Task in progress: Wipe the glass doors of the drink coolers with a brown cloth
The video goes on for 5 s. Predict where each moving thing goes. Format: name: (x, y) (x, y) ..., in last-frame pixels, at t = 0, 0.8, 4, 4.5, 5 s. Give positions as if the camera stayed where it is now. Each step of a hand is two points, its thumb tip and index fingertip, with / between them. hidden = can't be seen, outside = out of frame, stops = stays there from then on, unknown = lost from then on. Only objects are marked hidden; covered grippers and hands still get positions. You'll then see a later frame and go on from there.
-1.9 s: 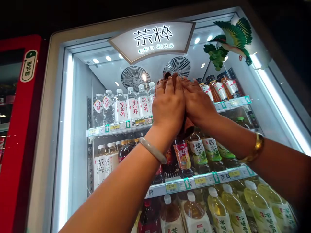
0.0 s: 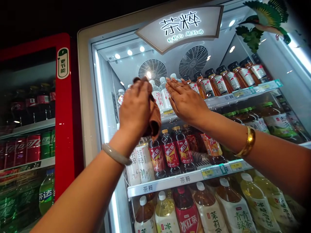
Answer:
brown cloth: (151, 111) (150, 126) hidden (101, 195) outside
left hand: (148, 99)/(152, 82) (143, 108)/(148, 93) (102, 163)/(80, 143) (93, 222)/(82, 175) outside/(90, 221)
right hand: (171, 97)/(162, 84) (153, 110)/(147, 97) unknown

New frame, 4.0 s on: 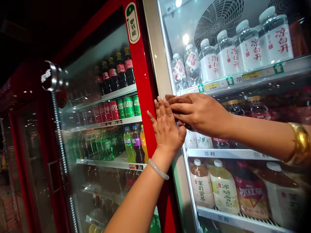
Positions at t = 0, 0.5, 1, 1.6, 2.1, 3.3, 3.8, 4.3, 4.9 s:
brown cloth: hidden (185, 143) (188, 170) (193, 207) outside outside outside outside outside
left hand: (182, 119)/(166, 99) (188, 158)/(167, 126) (193, 196)/(174, 159) (191, 208)/(176, 175) outside/(184, 192) outside/(181, 211) outside/(180, 207) (194, 227)/(174, 196) (187, 231)/(179, 199)

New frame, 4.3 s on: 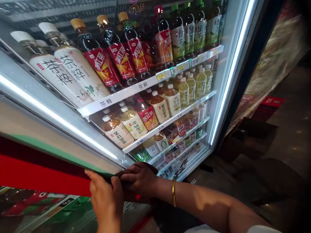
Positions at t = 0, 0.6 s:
brown cloth: (132, 178) (128, 192)
left hand: (113, 174)/(86, 172) (109, 182)/(92, 168)

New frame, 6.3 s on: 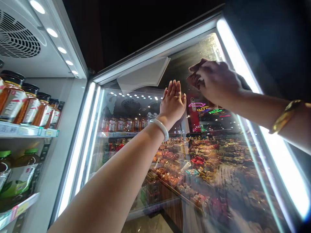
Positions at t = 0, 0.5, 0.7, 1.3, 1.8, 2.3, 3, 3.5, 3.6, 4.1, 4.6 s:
brown cloth: (203, 74) (188, 96) (184, 85) (169, 97) (164, 93) (156, 97) (139, 117) (133, 112) (132, 112) (124, 119) (117, 128)
white-framed glass cooler door: (180, 152) (172, 148) (170, 148) (172, 150) (173, 153) (167, 154) (157, 153) (153, 155) (153, 155) (151, 158) (147, 160)
left hand: (182, 96)/(179, 82) (161, 98)/(158, 87) (157, 100)/(154, 89) (147, 103)/(143, 92) (144, 104)/(141, 93) (135, 111)/(134, 100) (125, 115)/(125, 105) (117, 119)/(118, 109) (116, 119)/(117, 109) (112, 126)/(112, 116) (107, 133)/(108, 123)
right hand: (198, 83)/(193, 72) (173, 92)/(164, 89) (177, 85)/(169, 80) (156, 91)/(149, 89) (158, 91)/(151, 88) (147, 97)/(145, 96) (130, 114)/(126, 112) unknown

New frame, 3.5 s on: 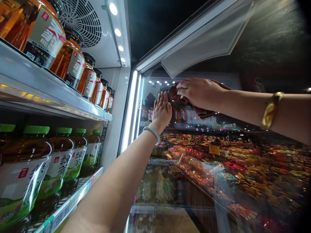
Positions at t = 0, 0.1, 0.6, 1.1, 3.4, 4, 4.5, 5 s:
brown cloth: (191, 94) (190, 93) (177, 103) (168, 113) (159, 165) (191, 184) (220, 183) (281, 203)
white-framed glass cooler door: (216, 149) (215, 149) (211, 152) (205, 154) (203, 181) (238, 203) (245, 198) (277, 207)
left hand: (168, 103)/(167, 93) (166, 103)/(166, 93) (161, 111)/(159, 100) (156, 118)/(154, 108) (145, 168)/(144, 155) (166, 181)/(165, 162) (189, 189)/(187, 169) (240, 212)/(235, 183)

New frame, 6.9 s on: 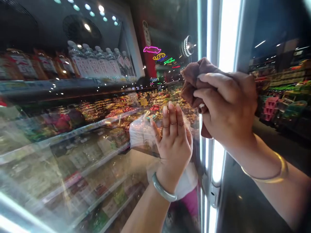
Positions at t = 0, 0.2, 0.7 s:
brown cloth: (200, 84) (192, 124) (179, 166)
white-framed glass cooler door: (126, 126) (127, 130) (137, 131)
left hand: (185, 128)/(180, 106) (186, 141)/(182, 121) (170, 173)/(164, 157)
right hand: (200, 105)/(189, 101) (191, 143)/(183, 137) (183, 176)/(177, 174)

